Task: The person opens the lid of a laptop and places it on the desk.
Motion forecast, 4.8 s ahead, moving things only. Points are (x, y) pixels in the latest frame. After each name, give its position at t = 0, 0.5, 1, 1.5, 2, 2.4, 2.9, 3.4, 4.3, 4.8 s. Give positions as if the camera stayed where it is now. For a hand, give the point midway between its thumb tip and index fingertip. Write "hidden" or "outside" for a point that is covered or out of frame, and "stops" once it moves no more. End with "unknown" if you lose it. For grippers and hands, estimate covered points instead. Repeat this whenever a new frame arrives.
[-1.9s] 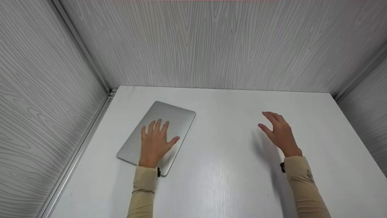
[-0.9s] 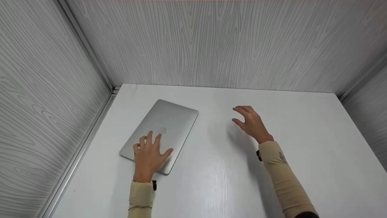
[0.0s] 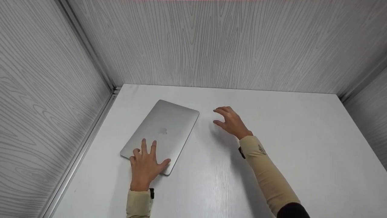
left hand: (160, 148) (158, 155) (159, 159) stops
right hand: (211, 114) (204, 117) (195, 120) (190, 120) (187, 121) (186, 121) (185, 120) (186, 121) (188, 121) (190, 122)

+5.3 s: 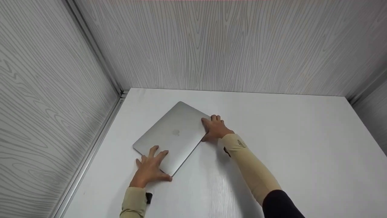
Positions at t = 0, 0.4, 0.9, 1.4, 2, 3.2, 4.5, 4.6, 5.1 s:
silver laptop: (175, 135) (179, 135) (181, 134) (185, 133) (190, 132) (192, 131) (200, 131) (200, 131) (205, 131)
left hand: (168, 162) (168, 161) (168, 160) (171, 158) (174, 156) (181, 154) (186, 151) (186, 151) (189, 150)
right hand: (199, 127) (201, 128) (204, 129) (209, 130) (214, 130) (214, 129) (222, 133) (223, 133) (228, 134)

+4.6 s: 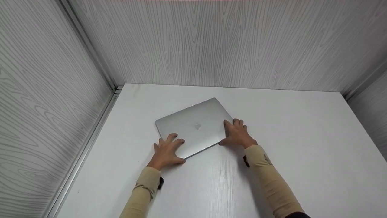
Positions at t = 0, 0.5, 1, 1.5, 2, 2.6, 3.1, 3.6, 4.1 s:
silver laptop: (197, 128) (202, 127) (205, 127) (210, 127) (216, 128) (222, 128) (225, 128) stops
left hand: (183, 148) (186, 147) (188, 146) (192, 144) (197, 144) (200, 142) (203, 142) stops
right hand: (220, 130) (224, 131) (228, 131) (232, 132) (238, 135) (243, 137) (247, 138) stops

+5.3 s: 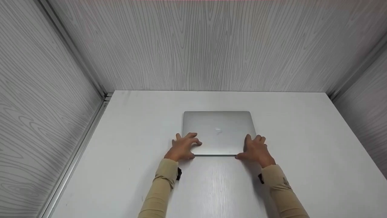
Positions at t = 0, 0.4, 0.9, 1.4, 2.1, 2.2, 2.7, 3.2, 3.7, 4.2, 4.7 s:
left hand: (194, 147) (194, 147) (195, 147) (185, 144) (186, 153) (187, 154) (187, 160) (188, 160) (193, 162) (196, 167) unknown
right hand: (240, 144) (240, 145) (240, 143) (227, 144) (223, 144) (223, 144) (221, 144) (222, 141) (222, 139) (223, 141) (228, 138)

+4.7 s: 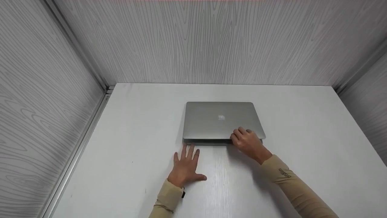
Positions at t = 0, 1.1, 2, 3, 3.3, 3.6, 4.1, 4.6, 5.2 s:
silver laptop: (222, 122) (222, 122) (222, 123) (222, 122) (222, 122) (222, 122) (222, 121) (222, 117) (222, 113)
right hand: (231, 132) (257, 130) (259, 130) (263, 108) (262, 103) (262, 100) (263, 95) (263, 87) (263, 82)

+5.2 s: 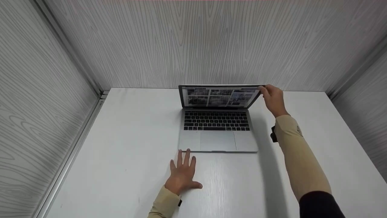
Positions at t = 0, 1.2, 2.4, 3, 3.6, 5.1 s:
silver laptop: (218, 118) (218, 113) (217, 110) stops
right hand: (258, 88) (253, 79) (246, 98) (245, 100) (246, 116) (249, 147)

